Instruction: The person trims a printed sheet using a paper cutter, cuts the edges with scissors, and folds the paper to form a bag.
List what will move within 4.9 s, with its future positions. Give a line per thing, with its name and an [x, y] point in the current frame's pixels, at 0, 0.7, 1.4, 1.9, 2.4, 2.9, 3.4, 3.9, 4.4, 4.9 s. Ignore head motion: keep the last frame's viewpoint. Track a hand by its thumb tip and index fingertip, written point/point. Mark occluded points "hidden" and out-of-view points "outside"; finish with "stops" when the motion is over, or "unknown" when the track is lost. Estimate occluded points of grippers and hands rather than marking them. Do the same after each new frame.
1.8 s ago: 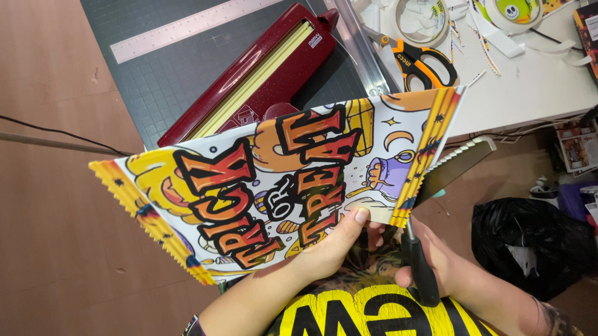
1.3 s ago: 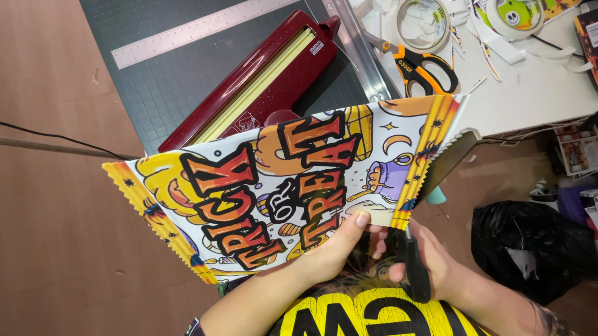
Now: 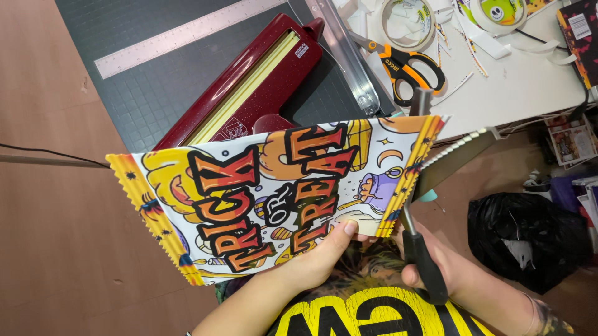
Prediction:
white and orange Trick or Treat paper bag: [278, 196] [285, 209] [287, 213] [288, 210] [307, 179] [285, 152] [256, 187] [279, 212] [291, 238] [310, 244]
black-handled pinking shears: [411, 213] [438, 209] [437, 216] [429, 211] [445, 177] [497, 23] [451, 42] [433, 104] stops
left hand: [352, 222]/[380, 214] [354, 233]/[369, 249] [361, 231]/[377, 252] [359, 229]/[376, 247] [371, 208]/[392, 226] [326, 214]/[321, 196] [276, 238]/[283, 225] [275, 258]/[282, 232] [283, 269]/[290, 245] [252, 292]/[281, 261]
right hand: [408, 274]/[363, 237] [428, 278]/[369, 207] [429, 284]/[377, 246] [408, 272]/[380, 239] [416, 248]/[393, 215] [470, 71]/[496, 84] [464, 72]/[478, 74] [413, 83]/[424, 48] [297, 198]/[287, 171] [359, 221]/[361, 211]

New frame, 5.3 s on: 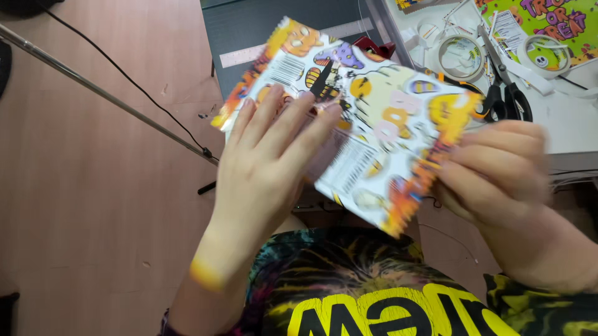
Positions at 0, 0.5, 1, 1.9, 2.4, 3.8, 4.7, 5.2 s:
white and orange Trick or Treat paper bag: [350, 121] [315, 124] [296, 119] [295, 111] [293, 110] [283, 97] [298, 100] [297, 89]
left hand: [310, 152]/[334, 119] [348, 188]/[349, 171] [335, 174]/[332, 171] [322, 172]/[317, 156] [323, 175]/[317, 157] [319, 147]/[312, 151] [340, 139]/[332, 129] [351, 155]/[343, 144]
right hand: [428, 185]/[443, 171] [365, 173]/[363, 175] [355, 179]/[352, 177] [336, 180]/[333, 170] [336, 173]/[334, 165] [336, 163]/[328, 153] [332, 151]/[339, 145] [336, 155]/[341, 149]

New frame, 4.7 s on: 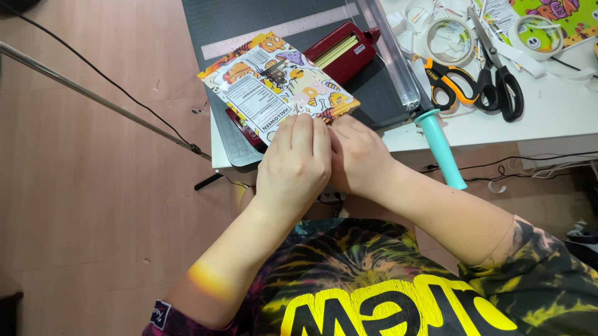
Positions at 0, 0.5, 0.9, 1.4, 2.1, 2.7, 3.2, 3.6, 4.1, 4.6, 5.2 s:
white and orange Trick or Treat paper bag: [278, 91] [277, 79] [280, 82] [275, 123] [316, 106] [378, 130] [391, 149] [403, 169] [353, 168] [293, 153] [280, 156]
left hand: [322, 130]/[314, 120] [334, 146]/[326, 135] [339, 148]/[331, 136] [230, 126]/[228, 83] [288, 110]/[282, 73] [288, 76]/[306, 70] [318, 102]/[333, 83] [361, 172]/[294, 85] [348, 238]/[378, 175] [289, 215]/[299, 113] [282, 182]/[266, 115]
right hand: [316, 143]/[323, 137] [322, 146]/[328, 141] [345, 142]/[348, 138] [346, 154]/[349, 149] [352, 173]/[354, 169] [350, 176]/[353, 173] [351, 186]/[354, 183] [358, 193]/[362, 191] [349, 224]/[355, 221] [347, 233]/[348, 222] [394, 223]/[400, 199]

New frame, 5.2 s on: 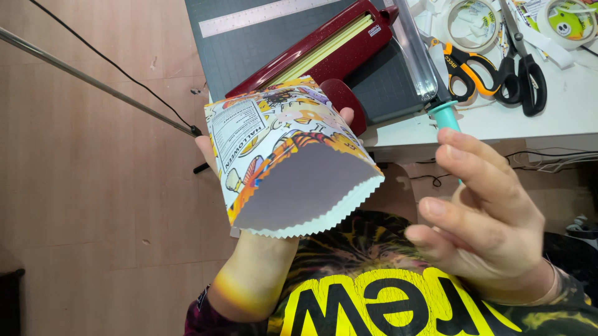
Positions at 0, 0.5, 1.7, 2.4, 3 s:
white and orange Trick or Treat paper bag: [290, 149] [291, 148] [376, 58] outside outside
left hand: [292, 179]/[275, 102] [279, 168]/[246, 119] [333, 145]/[314, 107] [326, 97]/[312, 64] [354, 112]/[337, 70]
right hand: [417, 231]/[426, 206] [371, 201]/[361, 200] [434, 112]/[450, 64] [499, 30]/[507, 7] outside

